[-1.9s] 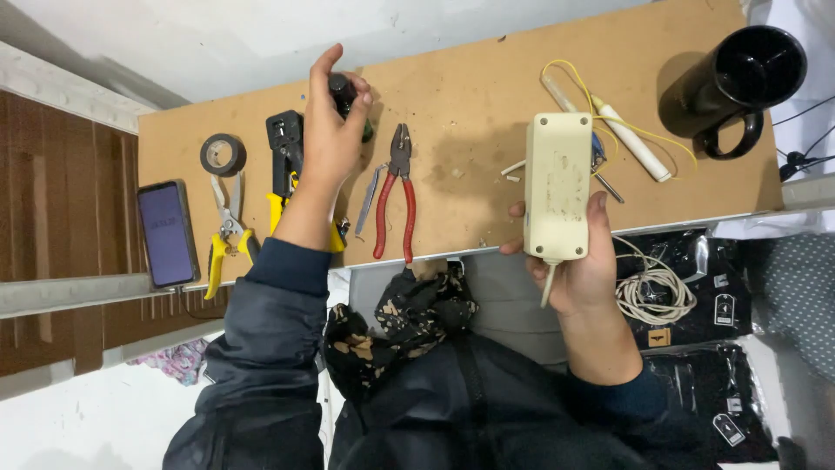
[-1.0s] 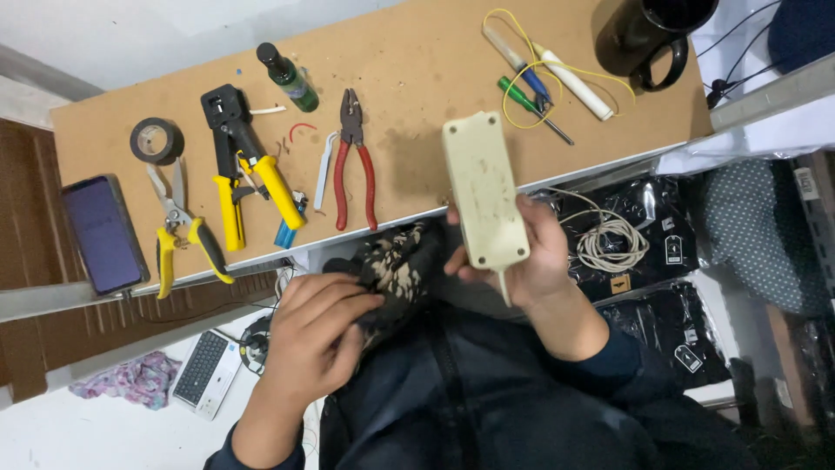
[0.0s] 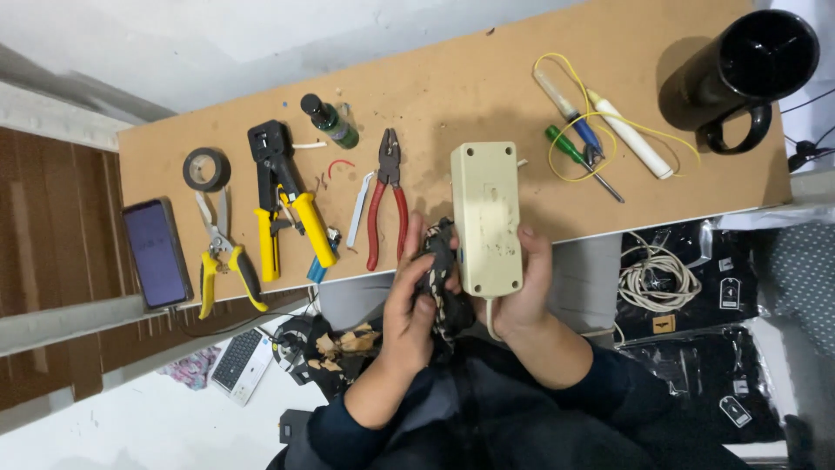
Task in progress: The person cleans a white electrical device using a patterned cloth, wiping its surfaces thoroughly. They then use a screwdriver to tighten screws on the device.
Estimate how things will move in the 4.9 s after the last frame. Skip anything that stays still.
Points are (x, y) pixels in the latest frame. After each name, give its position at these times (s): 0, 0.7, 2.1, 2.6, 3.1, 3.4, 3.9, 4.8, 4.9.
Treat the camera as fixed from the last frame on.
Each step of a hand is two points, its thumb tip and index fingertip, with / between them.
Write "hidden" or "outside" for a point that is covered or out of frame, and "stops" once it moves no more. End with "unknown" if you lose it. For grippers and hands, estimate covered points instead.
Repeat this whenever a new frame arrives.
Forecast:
cream-white power strip: (488, 218) (456, 176) (437, 220) (439, 215) (435, 215) (438, 222) (434, 227) (455, 219) (463, 212)
black and beige patterned cloth: (437, 277) (413, 153) (400, 229) (407, 231) (408, 239) (413, 263) (390, 245) (399, 212) (423, 179)
left hand: (425, 296)/(443, 261) (410, 168)/(424, 122) (452, 265)/(465, 248) (465, 274)/(469, 256) (475, 290)/(474, 283) (485, 310)/(479, 314) (481, 295)/(481, 292) (395, 182)/(383, 133) (434, 201)/(444, 170)
right hand: (524, 228)/(472, 217) (499, 153)/(435, 167) (477, 198)/(427, 189) (473, 203)/(435, 183) (514, 197)/(440, 182) (518, 192)/(444, 182) (488, 201)/(428, 187) (519, 194)/(444, 179) (534, 190)/(458, 165)

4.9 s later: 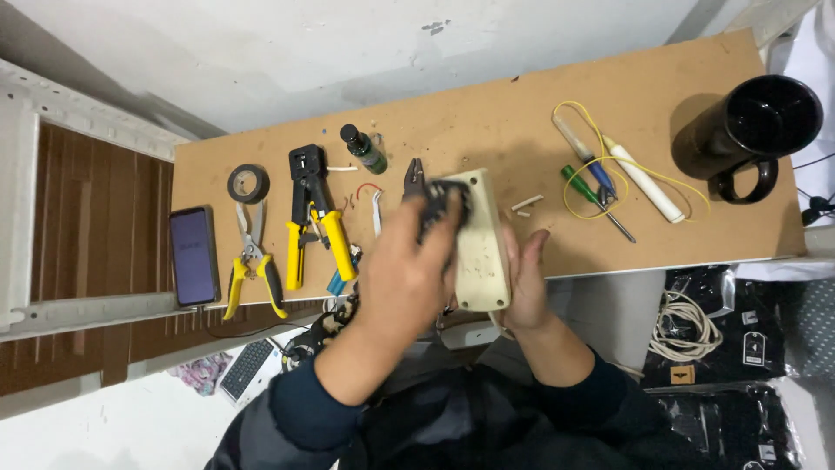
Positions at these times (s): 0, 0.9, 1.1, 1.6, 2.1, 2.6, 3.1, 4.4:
cream-white power strip: (476, 242) (457, 214) (482, 216) (502, 204) (515, 217) (474, 253) (550, 177) (523, 195)
black and beige patterned cloth: (441, 209) (484, 290) (434, 277) (475, 243) (473, 260) (433, 251) (481, 226) (498, 231)
left hand: (449, 229)/(461, 202) (478, 270)/(490, 237) (394, 275)/(367, 207) (521, 277)/(502, 221) (500, 314)/(508, 269) (417, 218)/(389, 188) (477, 235)/(488, 202) (526, 274)/(544, 251)
right hand: (544, 227)/(475, 198) (487, 261)/(518, 237) (490, 256)/(482, 200) (544, 260)/(519, 205) (544, 251)/(519, 186) (469, 315)/(473, 220) (614, 154)/(521, 143) (597, 185)/(544, 134)

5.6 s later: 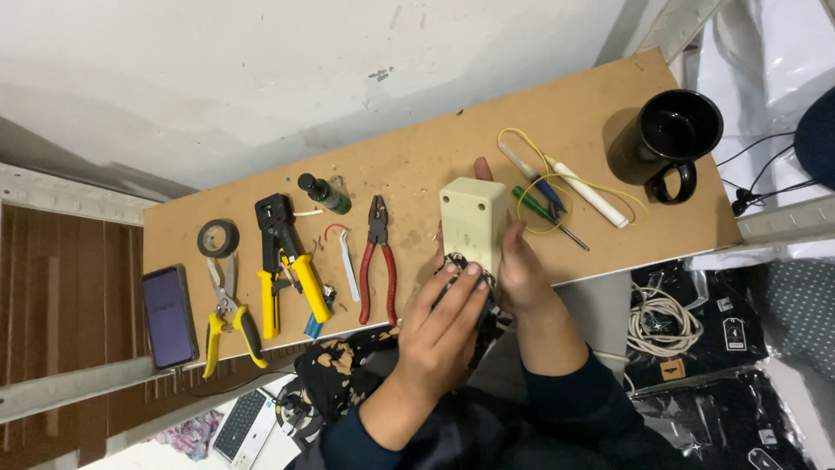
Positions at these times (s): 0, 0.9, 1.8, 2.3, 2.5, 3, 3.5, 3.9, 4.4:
cream-white power strip: (472, 232) (471, 227) (480, 222) (496, 238) (491, 221) (495, 239) (493, 223) (498, 242) (502, 233)
black and beige patterned cloth: (470, 281) (464, 251) (486, 263) (478, 293) (495, 259) (484, 293) (489, 255) (481, 289) (490, 250)
left hand: (472, 305)/(485, 287) (467, 268)/(482, 248) (482, 264)/(487, 240) (486, 325)/(506, 302) (497, 271)/(502, 253) (486, 318)/(498, 295) (485, 277)/(496, 249) (493, 322)/(502, 299) (493, 272)/(499, 247)
right hand: (522, 222)/(480, 162) (518, 219)/(469, 182) (539, 227)/(475, 184) (553, 222)/(501, 169) (555, 237)/(495, 178) (554, 241)/(498, 177) (546, 249)/(492, 183) (555, 250)/(501, 180) (551, 250)/(495, 186)

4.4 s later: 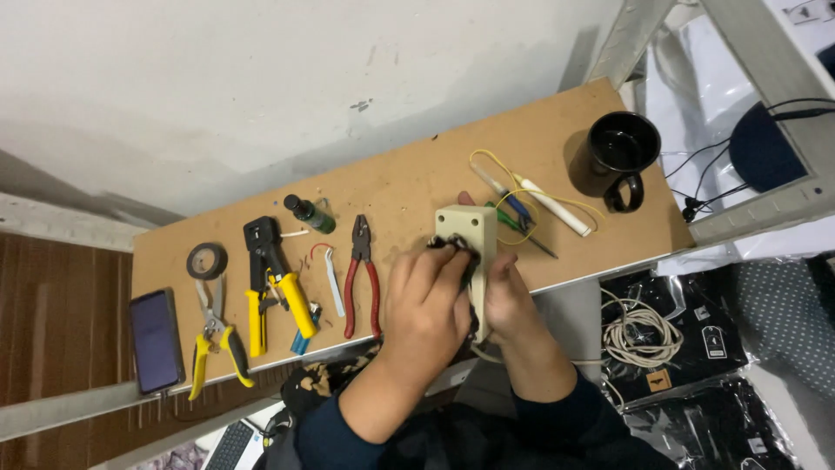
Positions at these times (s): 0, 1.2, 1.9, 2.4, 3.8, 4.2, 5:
cream-white power strip: (470, 242) (487, 250) (490, 253) (434, 265) (419, 258) (421, 259) (419, 265)
black and beige patterned cloth: (457, 255) (459, 297) (414, 315) (363, 377) (413, 303) (415, 322) (375, 320)
left hand: (461, 275)/(465, 252) (484, 334)/(494, 316) (396, 288)/(396, 273) (411, 368)/(415, 366) (414, 278)/(418, 274) (417, 276)/(422, 269) (331, 210)/(251, 194)
right hand: (511, 253)/(464, 201) (546, 235)/(484, 193) (530, 224)/(457, 208) (434, 236)/(444, 213) (429, 298)/(440, 246) stops

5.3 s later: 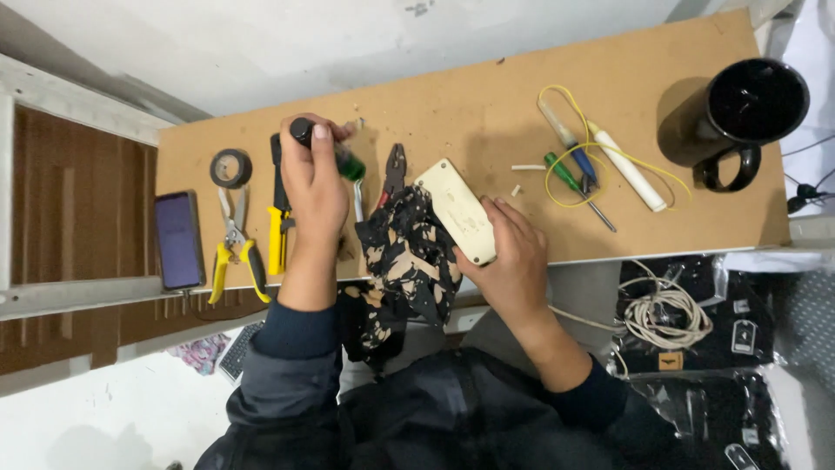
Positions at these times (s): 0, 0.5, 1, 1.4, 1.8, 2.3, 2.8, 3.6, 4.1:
black and beige patterned cloth: (404, 258) (404, 258) (404, 258) (404, 258) (404, 258) (404, 258) (404, 258) (404, 258) (361, 285)
green spray bottle with black cap: (334, 153) (436, 259) (436, 235) (460, 226) (394, 210) (324, 181) (126, 121) (137, 123) (137, 123)
left hand: (315, 128)/(329, 127) (418, 233)/(456, 249) (437, 242)/(436, 218) (442, 240)/(455, 216) (388, 216)/(384, 177) (306, 163)/(278, 127) (108, 106)/(89, 101) (414, 273)/(371, 199) (320, 261)/(329, 246)

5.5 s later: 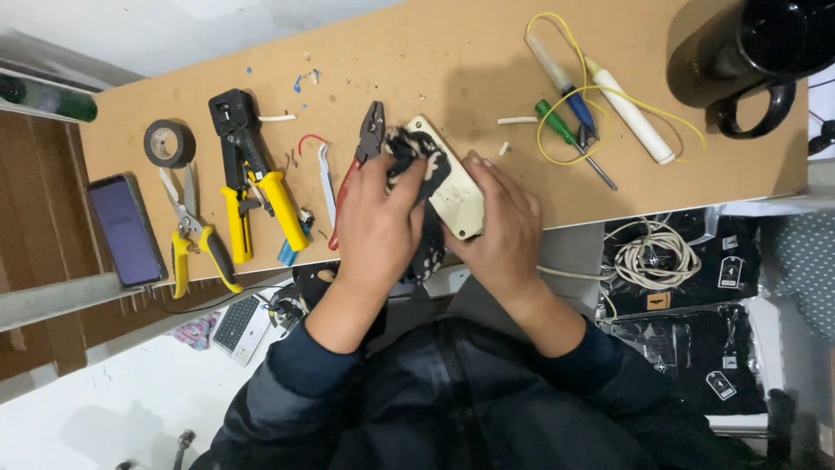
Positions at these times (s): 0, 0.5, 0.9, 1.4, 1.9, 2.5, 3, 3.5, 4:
cream-white power strip: (447, 183) (446, 182) (445, 180) (429, 164) (431, 167) (429, 167) (449, 182) (456, 192) (424, 157)
black and beige patterned cloth: (423, 202) (429, 206) (418, 204) (451, 218) (451, 210) (449, 207) (431, 203) (443, 206) (463, 202)
left hand: (419, 194)/(424, 165) (423, 197)/(427, 191) (410, 185)/(414, 184) (452, 225)/(454, 216) (446, 211)/(450, 201) (442, 216)/(447, 208) (430, 183)/(432, 172) (444, 183)/(453, 175) (469, 206)/(475, 202)
right hand: (447, 222)/(473, 162) (455, 225)/(470, 169) (450, 221)/(470, 168) (460, 217)/(470, 170) (459, 218)/(472, 172) (453, 218)/(471, 173) (449, 220)/(472, 170) (463, 225)/(512, 146) (468, 221)/(514, 154)

